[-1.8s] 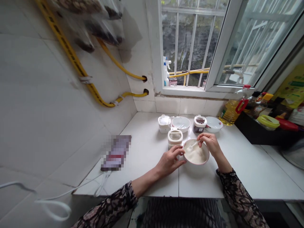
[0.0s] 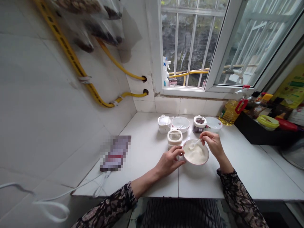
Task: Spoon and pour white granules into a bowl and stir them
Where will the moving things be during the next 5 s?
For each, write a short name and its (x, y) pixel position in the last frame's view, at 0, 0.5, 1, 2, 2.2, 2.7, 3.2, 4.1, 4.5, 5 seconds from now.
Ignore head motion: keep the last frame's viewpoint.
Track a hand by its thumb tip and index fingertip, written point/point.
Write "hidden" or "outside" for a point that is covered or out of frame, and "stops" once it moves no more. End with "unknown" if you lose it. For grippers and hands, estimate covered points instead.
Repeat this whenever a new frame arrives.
small white plastic spoon: (195, 144) (190, 148) (195, 145) (186, 133) (180, 136) (202, 146) (201, 145) (180, 135) (190, 136) (197, 149)
right hand: (202, 136)/(200, 139) (195, 142)/(192, 147) (203, 138)/(200, 139) (197, 131)/(193, 131) (187, 135)/(183, 138) (206, 138)/(204, 143) (209, 136)/(206, 139) (189, 134)/(185, 136) (200, 133)/(196, 135) (203, 141)/(201, 145)

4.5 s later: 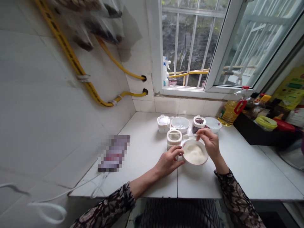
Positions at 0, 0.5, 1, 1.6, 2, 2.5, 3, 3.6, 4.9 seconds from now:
small white plastic spoon: (190, 136) (197, 149) (200, 145) (199, 143) (188, 134) (189, 135) (197, 148) (196, 148) (179, 138)
right hand: (200, 133)/(196, 135) (202, 141)/(200, 146) (207, 137)/(204, 139) (205, 137)/(203, 137) (197, 131)/(195, 132) (198, 132)/(195, 134) (203, 140)/(201, 144) (201, 141)/(199, 145) (186, 135)/(182, 138)

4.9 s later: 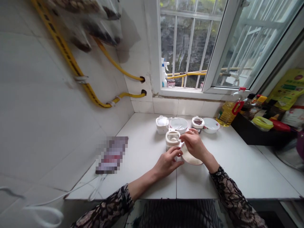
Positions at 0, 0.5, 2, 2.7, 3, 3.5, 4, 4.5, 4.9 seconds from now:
small white plastic spoon: (178, 139) (196, 144) (184, 132) (196, 144) (194, 147) (197, 144) (189, 134) (184, 135) (193, 147)
right hand: (184, 136)/(181, 139) (202, 137)/(200, 141) (194, 131)/(191, 132) (200, 138)/(198, 142) (199, 141)/(197, 144) (204, 137)/(202, 139) (198, 132)/(196, 132) (194, 133)/(190, 135) (198, 141)/(196, 145)

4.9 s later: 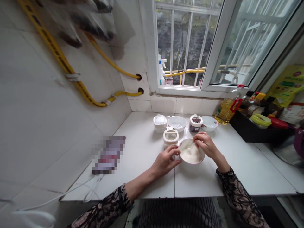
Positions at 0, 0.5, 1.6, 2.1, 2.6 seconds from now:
small white plastic spoon: (191, 146) (194, 143) (194, 142) (185, 132) (188, 136)
right hand: (197, 140)/(195, 143) (201, 136)/(199, 137) (201, 136)/(199, 137) (194, 129)/(192, 130) (196, 132)/(193, 135)

